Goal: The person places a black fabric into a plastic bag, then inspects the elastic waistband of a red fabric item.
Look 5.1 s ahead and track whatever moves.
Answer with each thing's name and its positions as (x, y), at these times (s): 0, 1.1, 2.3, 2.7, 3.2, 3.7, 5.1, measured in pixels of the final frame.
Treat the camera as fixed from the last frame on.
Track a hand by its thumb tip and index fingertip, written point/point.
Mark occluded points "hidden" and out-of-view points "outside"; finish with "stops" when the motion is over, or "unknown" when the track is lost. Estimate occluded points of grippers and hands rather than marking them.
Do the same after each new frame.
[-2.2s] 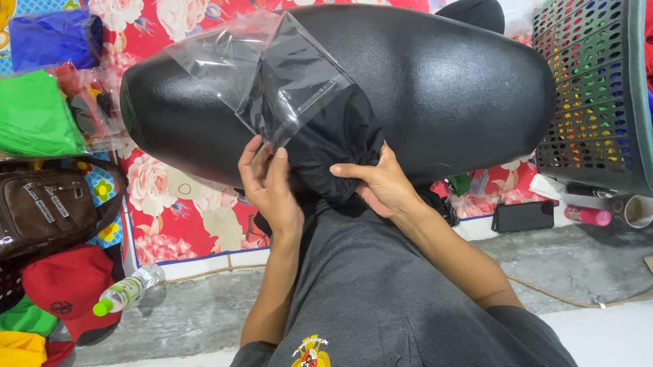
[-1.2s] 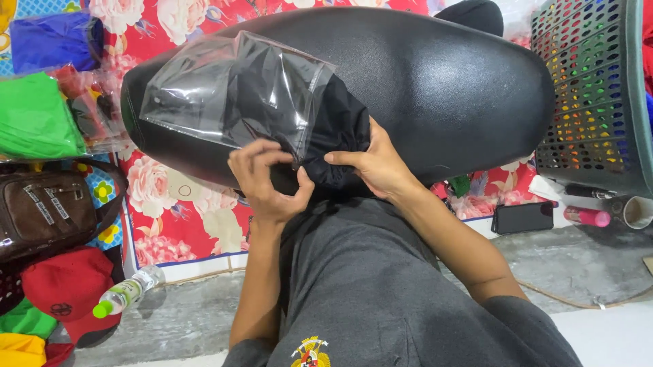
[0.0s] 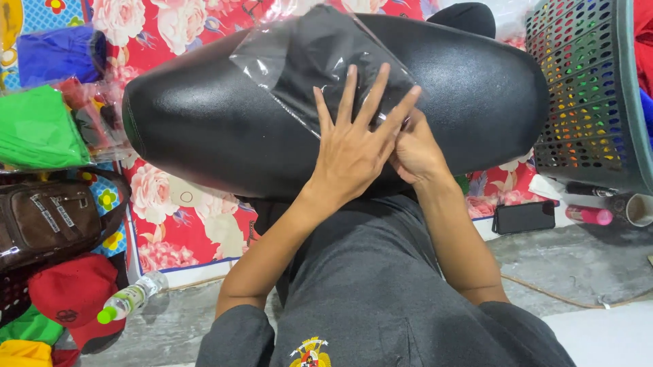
black fabric: (337, 73) (325, 55) (323, 53) (320, 61) (311, 57) (305, 57) (302, 58)
clear plastic bag: (321, 73) (332, 66) (325, 66) (326, 67) (318, 63) (312, 62) (310, 65)
left hand: (399, 129)/(416, 92) (395, 142)/(405, 117) (334, 130)/(324, 127) (345, 133)/(339, 139) (362, 126)/(355, 121) (369, 124)/(368, 122) (364, 129)/(368, 127)
right hand: (366, 134)/(368, 109) (387, 87)/(385, 98) (384, 108)/(374, 105) (362, 119)/(365, 114) (359, 112)/(352, 100) (338, 124)/(321, 80) (290, 100)/(273, 78)

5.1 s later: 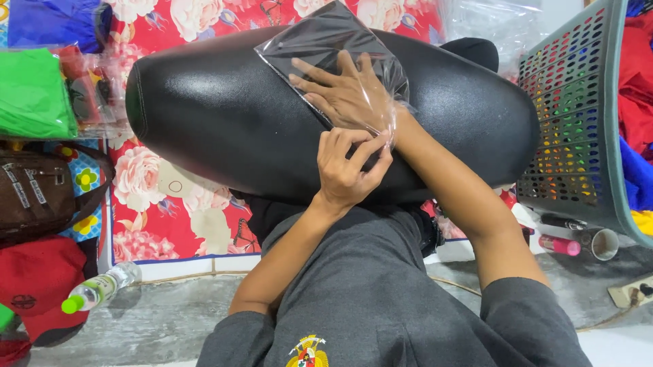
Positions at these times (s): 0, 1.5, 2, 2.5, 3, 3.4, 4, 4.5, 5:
black fabric: (329, 61) (337, 68) (340, 75) (338, 75) (334, 77) (334, 78) (337, 76) (334, 79) (330, 79)
clear plastic bag: (335, 69) (345, 81) (350, 86) (344, 83) (337, 85) (337, 87) (339, 86) (336, 88) (331, 88)
left hand: (380, 137)/(386, 135) (276, 62)/(284, 53) (273, 65)/(284, 51) (372, 171)/(353, 139) (320, 160)/(309, 155) (315, 157)/(314, 154) (316, 155)/(319, 149) (325, 156)/(322, 149) (316, 152)/(316, 151)
right hand: (308, 100)/(292, 77) (336, 132)/(320, 98) (377, 145)/(377, 112) (394, 133)/(399, 105) (373, 148)/(372, 140) (375, 145)/(373, 141) (386, 142)/(379, 145) (370, 148)/(395, 114) (370, 134)/(374, 119)

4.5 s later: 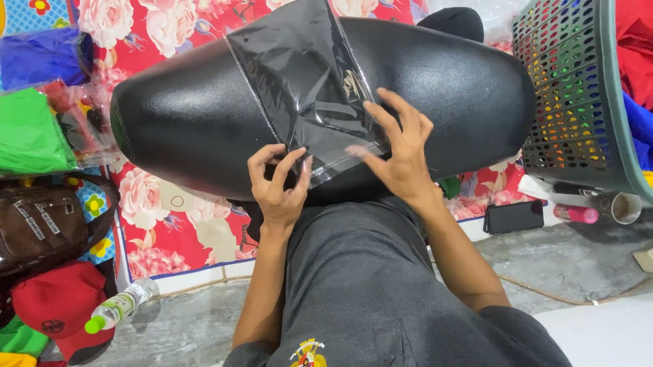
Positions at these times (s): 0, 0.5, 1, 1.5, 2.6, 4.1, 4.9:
black fabric: (301, 77) (298, 78) (296, 82) (303, 88) (304, 89) (307, 99) (307, 100)
clear plastic bag: (304, 87) (300, 87) (298, 87) (303, 95) (304, 95) (307, 103) (307, 104)
left hand: (306, 156)/(300, 150) (296, 153)/(296, 152) (269, 161)/(266, 165) (274, 170)/(266, 152) (324, 146)/(311, 101) (322, 149)/(310, 107) (322, 149)/(310, 107)
right hand: (349, 142)/(367, 104) (348, 128)/(347, 112) (365, 140)/(362, 150) (355, 168)/(359, 170) (328, 134)/(316, 94) (284, 92)/(261, 69) (283, 81)/(268, 54)

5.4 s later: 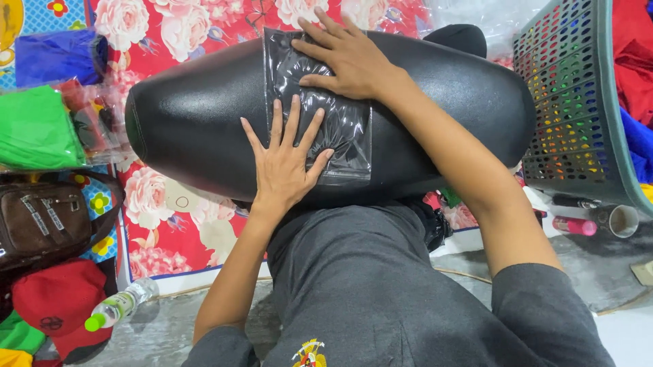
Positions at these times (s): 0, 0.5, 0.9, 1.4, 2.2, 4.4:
black fabric: (318, 102) (316, 100) (317, 99) (317, 97) (317, 96) outside
clear plastic bag: (318, 105) (316, 104) (317, 103) (317, 101) (316, 102) outside
left hand: (332, 150)/(322, 110) (332, 150)/(322, 111) (328, 152)/(322, 114) (328, 153)/(322, 113) (292, 144)/(267, 142) (93, 9)/outside
right hand: (303, 82)/(293, 41) (296, 120)/(280, 72) (300, 157)/(279, 94) (301, 156)/(280, 94) (352, 143)/(378, 128) outside

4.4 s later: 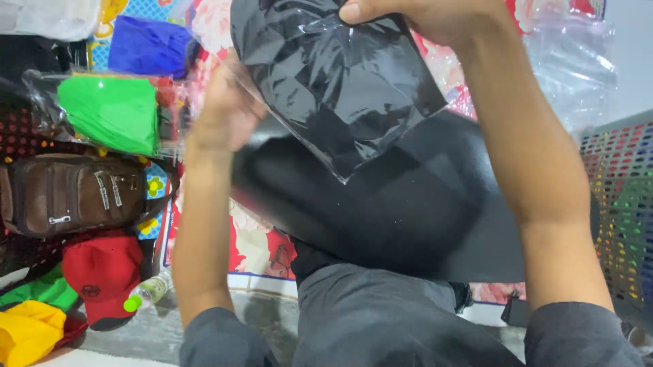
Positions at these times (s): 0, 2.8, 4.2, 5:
black fabric: (332, 71) (140, 41) (167, 56) (167, 56)
clear plastic bag: (335, 77) (140, 41) (169, 56) (169, 56)
black motorcycle seat: (408, 194) (388, 191) (383, 187) (400, 180)
left hand: (249, 87)/(266, 39) (194, 47)/(163, 31) (221, 95)/(231, 102) (333, 53)/(326, 34)
right hand: (344, 17)/(353, 12) (615, 159)/(619, 150) (616, 175)/(605, 193) (517, 121)/(534, 121)

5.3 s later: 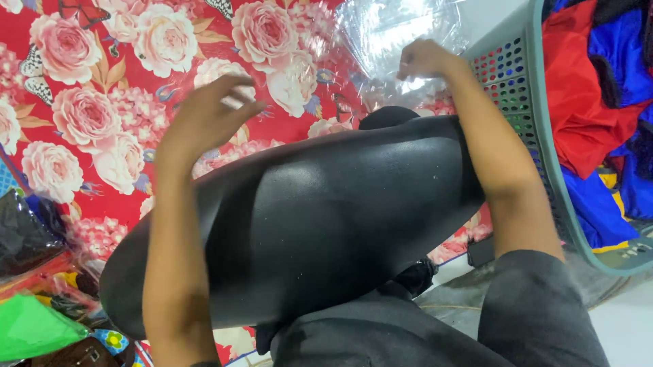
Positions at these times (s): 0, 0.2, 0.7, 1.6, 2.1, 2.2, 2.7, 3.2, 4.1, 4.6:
clear plastic bag: (372, 66) (373, 65) (379, 66) (378, 72) (371, 75) (368, 77) (363, 77) (364, 73) (364, 66) (364, 64)
left hand: (263, 106)/(254, 88) (308, 90)/(293, 101) (350, 82)/(348, 84) (343, 97)/(340, 97) (337, 86)/(335, 92) (340, 87)/(333, 93) (332, 100)/(320, 110) (335, 84)/(345, 72) (300, 34)/(304, 31) (289, 47)/(281, 43)
right hand: (396, 75)/(404, 74) (404, 59)/(407, 57) (402, 57)/(404, 56) (412, 88)/(411, 83) (407, 102)/(405, 95) (403, 86)/(396, 87) (406, 82)/(405, 73) (381, 84)/(364, 86) (413, 70)/(415, 65) (454, 61)/(446, 53)

